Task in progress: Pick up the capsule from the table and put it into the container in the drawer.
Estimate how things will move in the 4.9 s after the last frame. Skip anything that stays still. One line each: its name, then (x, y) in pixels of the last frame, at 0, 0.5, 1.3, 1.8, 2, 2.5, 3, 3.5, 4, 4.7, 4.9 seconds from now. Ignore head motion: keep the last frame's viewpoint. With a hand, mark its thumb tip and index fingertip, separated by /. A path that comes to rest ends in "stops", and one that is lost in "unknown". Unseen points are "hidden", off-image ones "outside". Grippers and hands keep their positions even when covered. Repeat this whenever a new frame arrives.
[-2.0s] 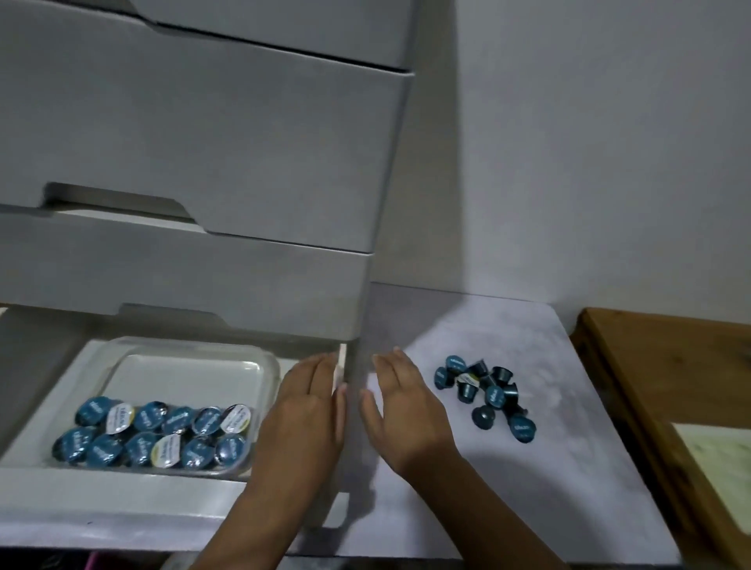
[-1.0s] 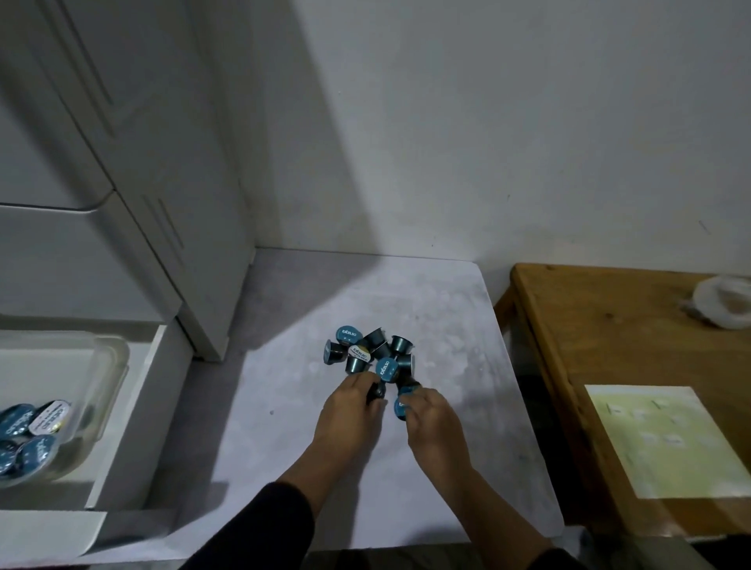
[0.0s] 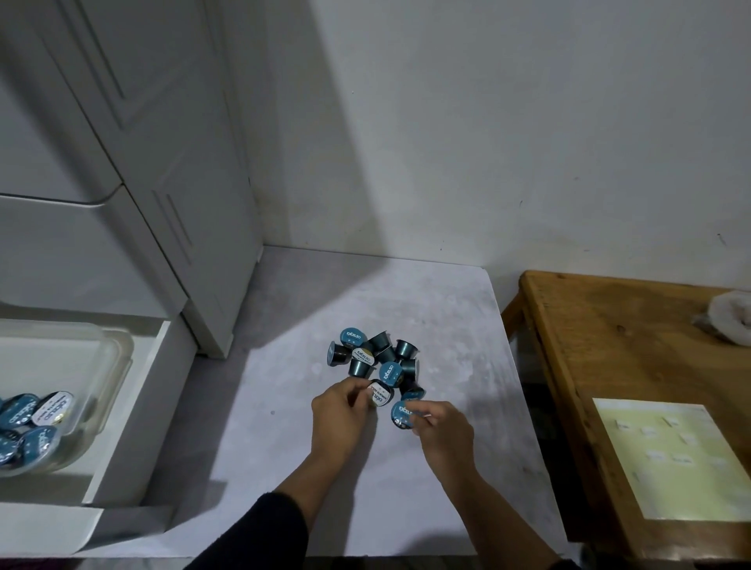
white-lidded coffee capsule: (379, 393) (339, 362) outside outside outside outside outside outside outside hidden hidden
teal-lidded coffee capsule: (404, 414) (364, 377) outside outside outside outside outside outside outside outside hidden
left hand: (369, 389)/(377, 387) (322, 365)/(329, 351) outside outside outside outside outside outside outside (313, 347)/(316, 339) (322, 345)/(328, 331)
right hand: (411, 416)/(402, 404) (380, 380)/(372, 368) outside outside outside outside outside outside outside/(39, 349) (352, 377)/(355, 362) (355, 366)/(357, 362)

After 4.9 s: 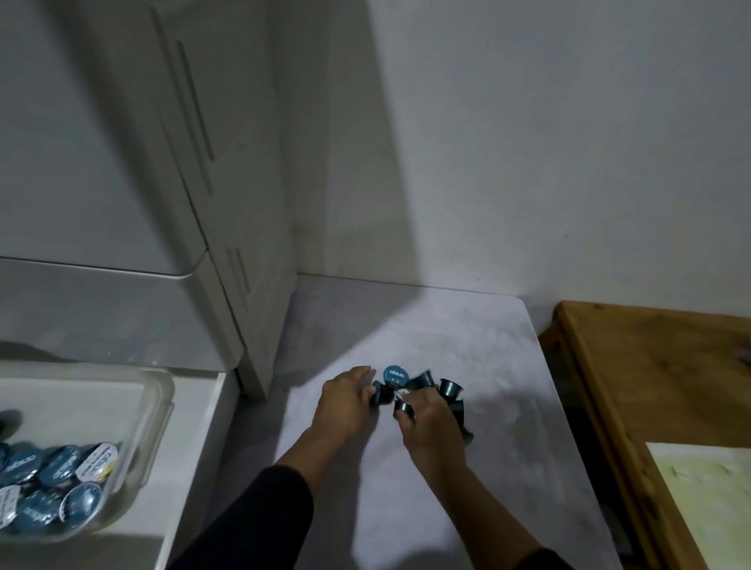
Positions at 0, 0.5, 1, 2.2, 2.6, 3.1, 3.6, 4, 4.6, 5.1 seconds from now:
teal-lidded coffee capsule: (381, 393) (388, 402) (376, 390) outside (15, 418) (6, 427) (4, 428) (4, 428) (4, 428) hidden
white-lidded coffee capsule: (404, 409) (401, 417) (396, 420) (20, 425) (39, 422) (38, 428) stops
left hand: (370, 387)/(374, 371) (376, 397)/(385, 391) (363, 384)/(374, 373) outside (5, 396)/(32, 397) (5, 404)/(27, 410) outside/(11, 385) outside (248, 439)/(259, 400) (434, 435)/(444, 429)
right hand: (403, 408)/(404, 404) (395, 425)/(398, 430) (413, 419)/(403, 412) (36, 410)/(8, 412) (66, 410)/(29, 415) (62, 419)/(38, 419) (27, 408)/(64, 378) outside/(25, 369) (308, 418)/(316, 396) (466, 450)/(455, 437)

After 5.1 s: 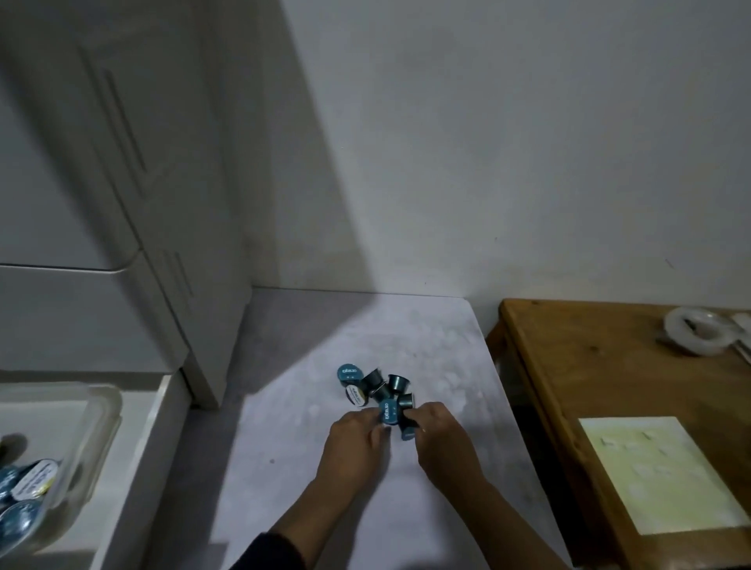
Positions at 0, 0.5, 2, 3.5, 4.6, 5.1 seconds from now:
teal-lidded coffee capsule: (388, 411) (396, 412) outside (28, 447) (18, 447) (18, 447)
teal-lidded coffee capsule: (408, 428) (407, 434) outside (58, 444) stops
left hand: (380, 424)/(391, 418) (387, 414)/(396, 401) outside outside/(19, 435) (42, 421)/(70, 375) (314, 385)/(324, 371)
right hand: (415, 439)/(405, 428) (416, 425)/(400, 423) (13, 429)/outside (68, 418)/(58, 422) (121, 426)/(147, 403) (355, 401)/(349, 404)

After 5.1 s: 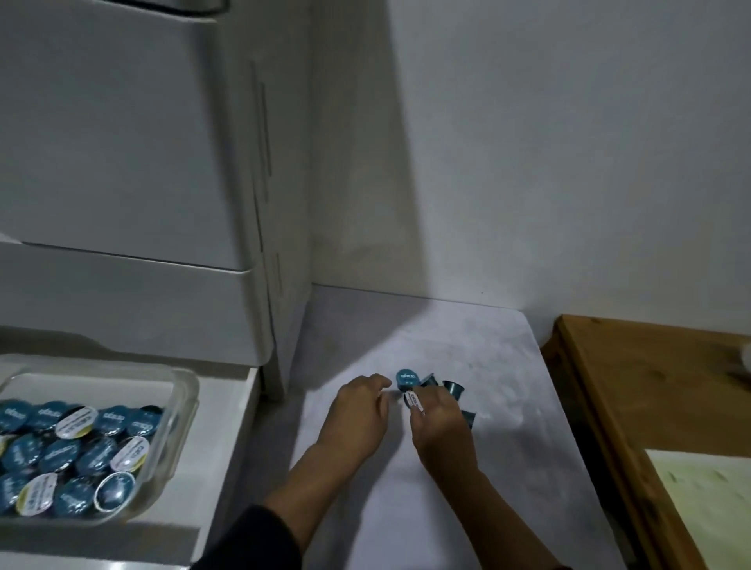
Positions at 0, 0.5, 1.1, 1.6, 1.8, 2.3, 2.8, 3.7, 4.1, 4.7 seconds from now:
teal-lidded coffee capsule: (407, 380) (411, 381) (394, 373) (296, 374) (182, 393) outside outside outside outside outside
white-lidded coffee capsule: (413, 401) (412, 399) (419, 383) (351, 367) (246, 392) outside (23, 384) (4, 386) outside outside
left hand: (385, 390)/(392, 376) (402, 377)/(412, 369) (383, 371)/(395, 359) (279, 371)/(292, 358) (162, 387)/(175, 369) outside outside outside outside outside
right hand: (421, 409)/(414, 411) (409, 396)/(409, 405) (434, 387)/(421, 376) (370, 367)/(361, 356) (273, 386)/(252, 377) (28, 403)/outside (68, 384)/(42, 375) (48, 382)/(34, 379) (13, 373)/(38, 359) outside/(29, 414)

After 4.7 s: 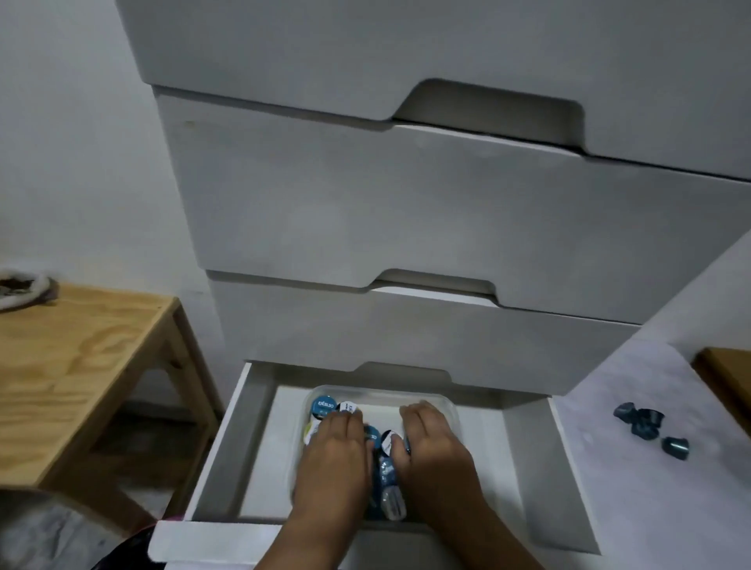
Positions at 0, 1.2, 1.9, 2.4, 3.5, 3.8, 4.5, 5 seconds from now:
teal-lidded coffee capsule: (625, 413) (625, 413) (638, 415) (660, 406) (378, 405) (378, 409) (372, 412) (372, 413)
white-lidded coffee capsule: (676, 448) (677, 445) (673, 441) (673, 423) (418, 415) (407, 411) (393, 416) (393, 416)
left hand: (374, 436)/(362, 390) (648, 417)/(634, 402) (640, 409)/(641, 406) (655, 399)/(671, 392) (369, 401)/(378, 392) (367, 398)/(379, 394) (365, 399)/(369, 400) (384, 431)/(379, 407)
right hand: (403, 435)/(405, 434) (684, 442)/(687, 442) (679, 446)/(674, 441) (701, 423)/(687, 417) (429, 409)/(425, 402) (419, 408)/(413, 406) (400, 409)/(398, 417) (407, 447)/(410, 431)

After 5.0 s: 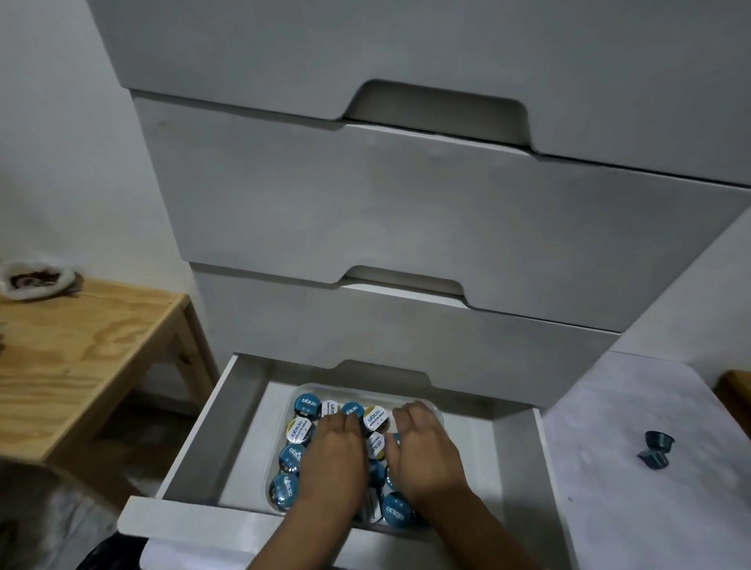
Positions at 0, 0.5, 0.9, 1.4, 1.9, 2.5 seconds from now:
teal-lidded coffee capsule: (654, 458) (654, 458) (654, 458) (657, 457) (675, 470) (685, 481)
left hand: (358, 430)/(357, 406) (563, 431)/(559, 412) (668, 455)/(647, 436) (670, 443)/(659, 437) (675, 448)/(684, 447) (698, 479)/(697, 470)
right hand: (381, 447)/(387, 433) (577, 436)/(571, 422) (685, 471)/(687, 463) (673, 440)/(665, 436) (679, 444)/(689, 459) (686, 456)/(679, 449)

